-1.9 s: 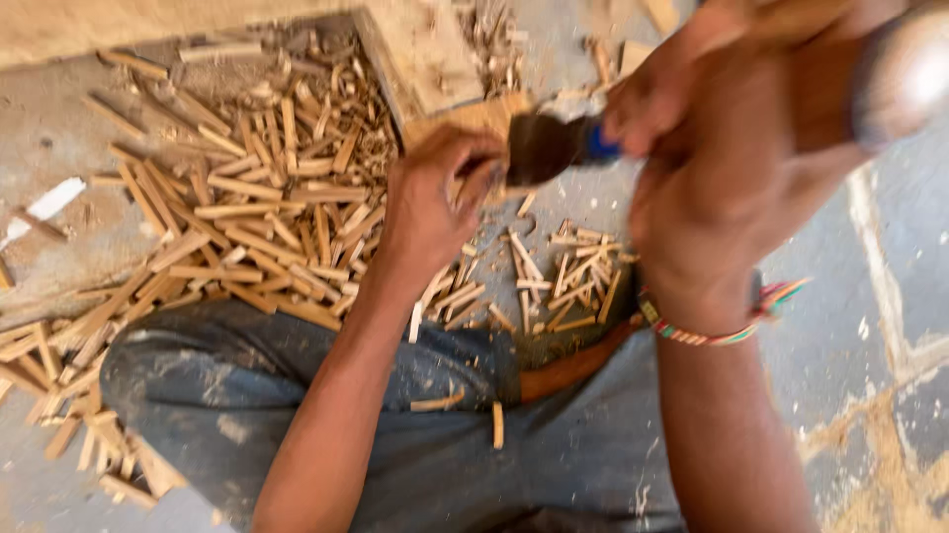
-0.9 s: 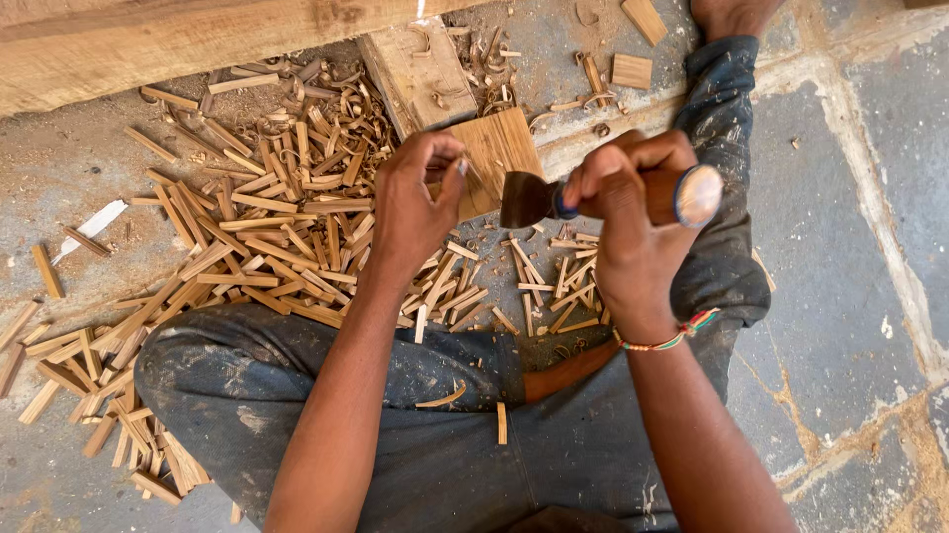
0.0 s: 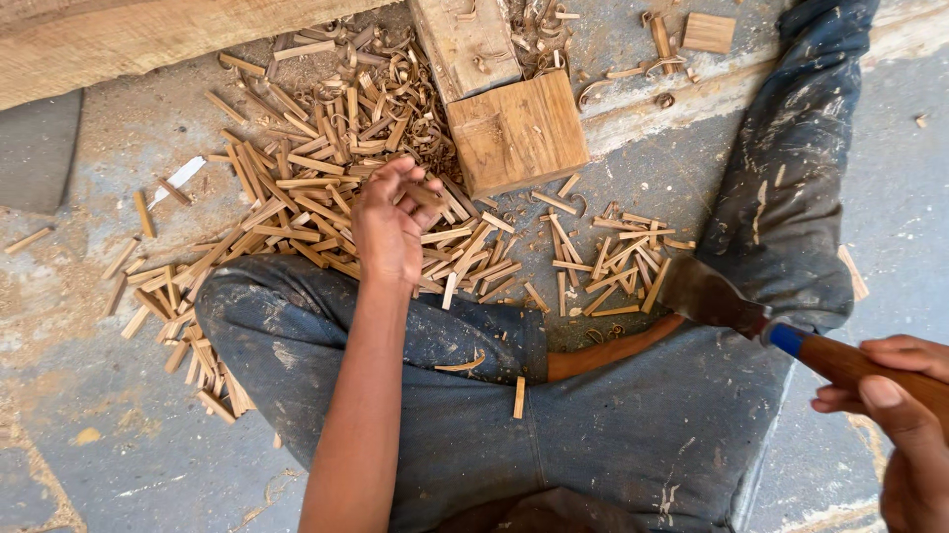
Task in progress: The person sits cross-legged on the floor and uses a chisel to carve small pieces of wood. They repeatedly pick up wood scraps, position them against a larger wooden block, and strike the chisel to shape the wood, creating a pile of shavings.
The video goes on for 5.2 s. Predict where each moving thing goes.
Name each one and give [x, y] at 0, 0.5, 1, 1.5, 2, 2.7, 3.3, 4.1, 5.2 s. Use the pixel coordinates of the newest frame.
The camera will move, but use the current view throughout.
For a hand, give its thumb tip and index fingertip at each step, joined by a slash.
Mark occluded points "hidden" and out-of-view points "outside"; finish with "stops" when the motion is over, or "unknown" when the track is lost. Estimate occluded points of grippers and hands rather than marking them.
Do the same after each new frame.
wide chisel with wooden handle and blue collar: [783, 338] [659, 240] [808, 294] [779, 394] [793, 389] [783, 385] [775, 382] [787, 349] [646, 330]
small thin wood strip: [421, 192] hidden hidden hidden hidden [489, 160] [489, 160] [470, 155] [462, 156]
left hand: [393, 176]/[408, 167] [503, 196]/[479, 154] [458, 227]/[450, 181] [440, 251]/[442, 222] [499, 178]/[502, 155] [502, 209]/[497, 180] [491, 190]/[477, 171] [466, 163]/[463, 166] [478, 155]/[467, 172]
right hand: [876, 377]/[886, 356] [710, 272]/[717, 260] [938, 358]/[911, 339] [853, 454]/[834, 430] [770, 436]/[782, 417] unknown

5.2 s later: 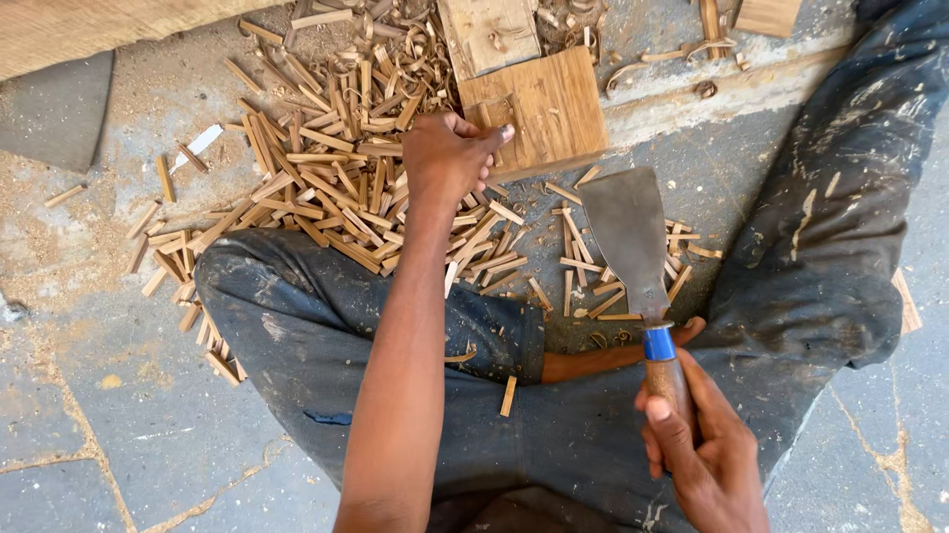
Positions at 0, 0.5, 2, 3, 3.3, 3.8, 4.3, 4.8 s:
wide chisel with wooden handle and blue collar: [657, 335] [548, 308] [655, 237] [575, 311] [527, 302] [515, 288] [495, 214] [718, 305]
small thin wood strip: [486, 124] [486, 145] [486, 145] [486, 145] [486, 145] [486, 145] hidden hidden
left hand: [497, 126]/[486, 144] [508, 286]/[509, 226] [470, 196]/[469, 169] [476, 191]/[470, 161] [500, 301]/[512, 253] [492, 281]/[505, 240] [477, 216]/[493, 169] [510, 148]/[492, 127]
right hand: [653, 400]/[667, 349] [564, 360]/[568, 304] [667, 282]/[647, 252] [593, 352]/[585, 310] [551, 340]/[544, 302] [536, 321]/[528, 291] [513, 243]/[510, 216] [732, 346]/[723, 300]

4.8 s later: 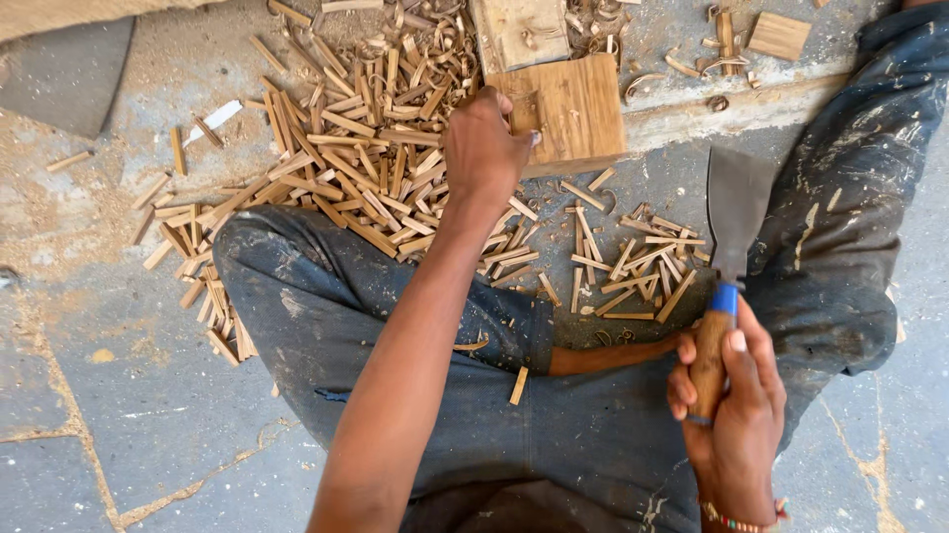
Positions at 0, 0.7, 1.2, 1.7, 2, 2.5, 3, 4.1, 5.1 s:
wide chisel with wooden handle and blue collar: [725, 293] [672, 300] [562, 293] [551, 277] [548, 256] [558, 284] [551, 276] [696, 326] [556, 279]
left hand: [524, 132]/[506, 110] [496, 117]/[492, 109] [535, 293]/[551, 248] [525, 269]/[544, 226] [521, 241]/[545, 198] [517, 273]/[554, 220] [517, 274]/[546, 220] [532, 138]/[524, 130] [535, 286]/[548, 243]
right hand: [739, 332]/[729, 289] [689, 345]/[678, 300] [587, 327]/[568, 294] [577, 308]/[557, 280] [569, 275]/[552, 251] [578, 312]/[562, 282] [576, 298]/[551, 275] [708, 375]/[693, 332] [578, 302]/[561, 280]

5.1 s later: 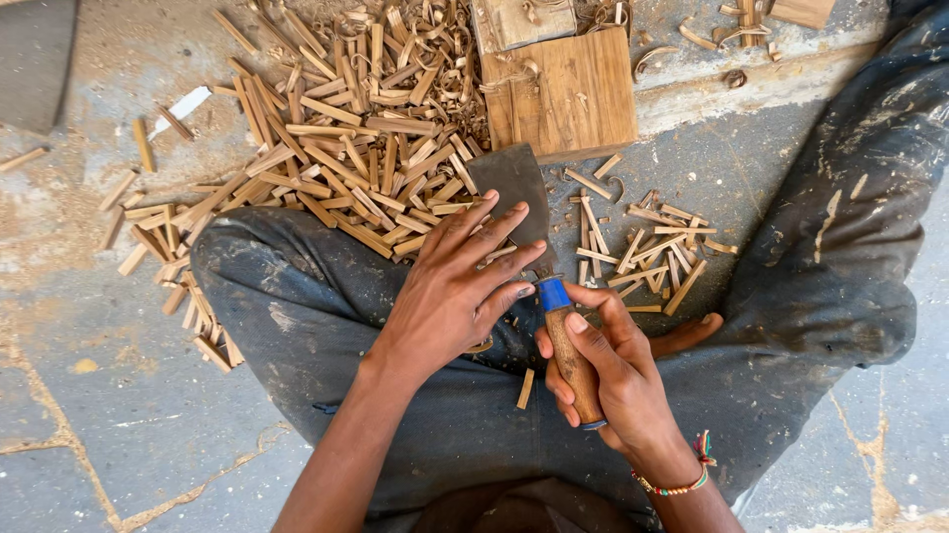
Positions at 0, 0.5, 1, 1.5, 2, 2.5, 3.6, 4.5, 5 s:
wide chisel with wooden handle and blue collar: [552, 290] [531, 215] [719, 253] [833, 395] [842, 390] [851, 386] [846, 367] [824, 371] [702, 327]
small thin wood strip: [501, 118] [500, 114] [498, 109] [581, 176] [682, 283] hidden [660, 294] [575, 193] [515, 105]
left hand: [529, 297]/[543, 252] [500, 222]/[519, 176] [500, 116]/[489, 92] [584, 195]/[588, 173] [681, 278]/[697, 257] [668, 272]/[680, 243] [658, 301]/[656, 292] [571, 197]/[568, 176] [512, 80]/[505, 84]
right hand: [575, 316]/[557, 289] [550, 236]/[537, 224] [727, 300]/[715, 259] [813, 418]/[816, 419] [800, 382]/[810, 401] [812, 378]/[816, 397] [810, 360]/[813, 375] [792, 374]/[804, 386] [715, 381]/[707, 321]

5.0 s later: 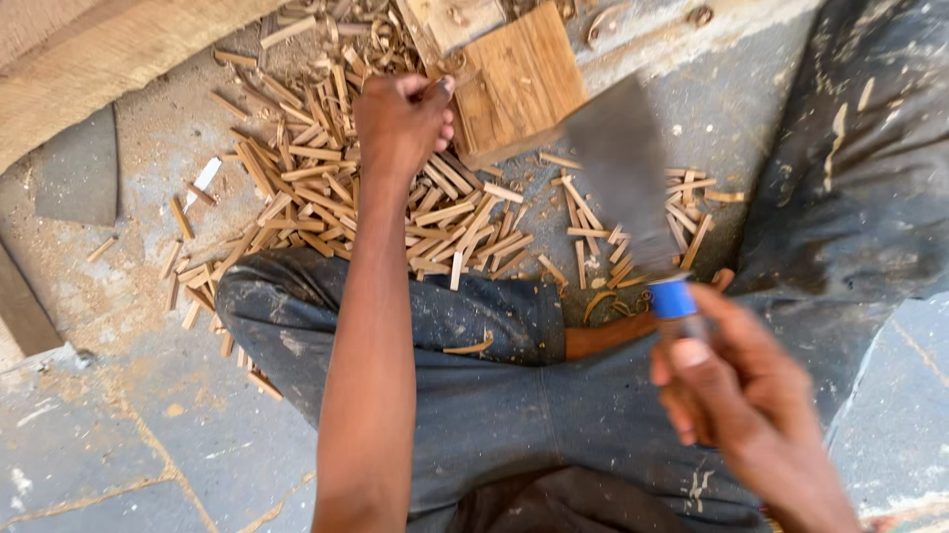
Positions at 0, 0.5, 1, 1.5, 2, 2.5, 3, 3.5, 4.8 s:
wide chisel with wooden handle and blue collar: [670, 293] [512, 259] [475, 238] [537, 229] [676, 323] [555, 265] [472, 223] [557, 193] [616, 295]
small thin wood strip: [451, 107] [442, 111] [442, 108] [443, 105] [443, 102] [440, 116] hidden hidden [467, 122]
left hand: [445, 83]/[442, 88] [478, 254]/[480, 204] [464, 251]/[473, 198] [418, 161]/[408, 126] [438, 112]/[438, 95] [430, 112]/[425, 108] [450, 213]/[447, 162] [397, 160]/[392, 124] [462, 93]/[452, 107]
right hand: [686, 349]/[679, 286] [538, 288]/[517, 259] [487, 258]/[466, 259] [559, 261]/[535, 256] [695, 360]/[669, 314] [580, 297]/[550, 267] [491, 241]/[465, 242] [585, 223]/[554, 229] [640, 325]/[602, 295]

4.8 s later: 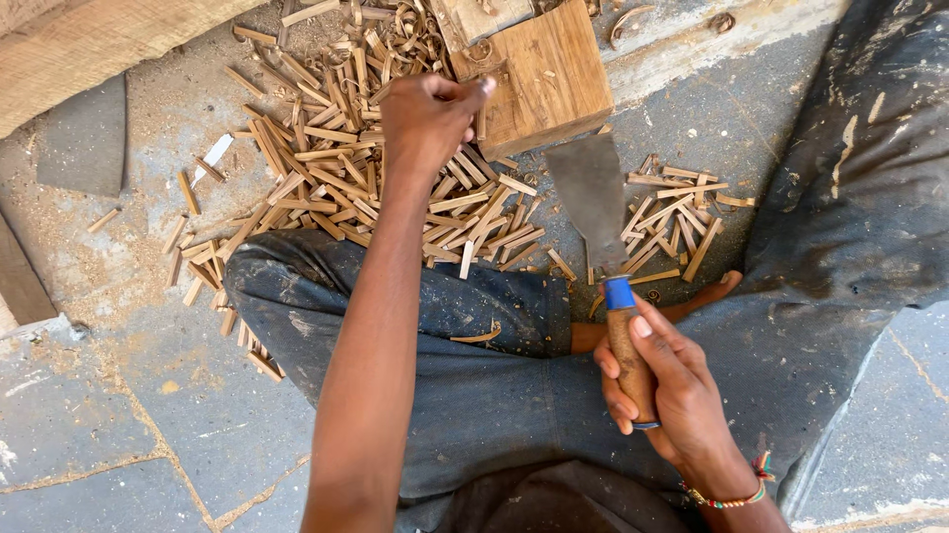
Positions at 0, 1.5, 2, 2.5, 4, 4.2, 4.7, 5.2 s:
wide chisel with wooden handle and blue collar: [617, 289] [886, 274] [912, 280] [910, 279] [922, 277] [926, 277] [920, 276] [917, 273]
small thin wood strip: [482, 116] [534, 120] [665, 230] hidden hidden hidden hidden hidden
pale flat wood strip: hidden hidden [467, 195] [465, 198] [492, 205] [495, 205] [499, 199] [488, 91]
left hand: [479, 88]/[468, 101] [534, 128]/[533, 94] [647, 237]/[648, 228] [451, 206]/[456, 194] [498, 208]/[503, 171] [503, 207]/[508, 163] [511, 217]/[514, 194] [479, 112]/[477, 102]
right hand: [639, 317]/[603, 289] [915, 310]/[853, 279] [936, 318]/[888, 293] [927, 321]/[886, 300] [923, 319]/[900, 301] [927, 317]/[902, 299] [920, 316]/[897, 299] [915, 312]/[889, 298]

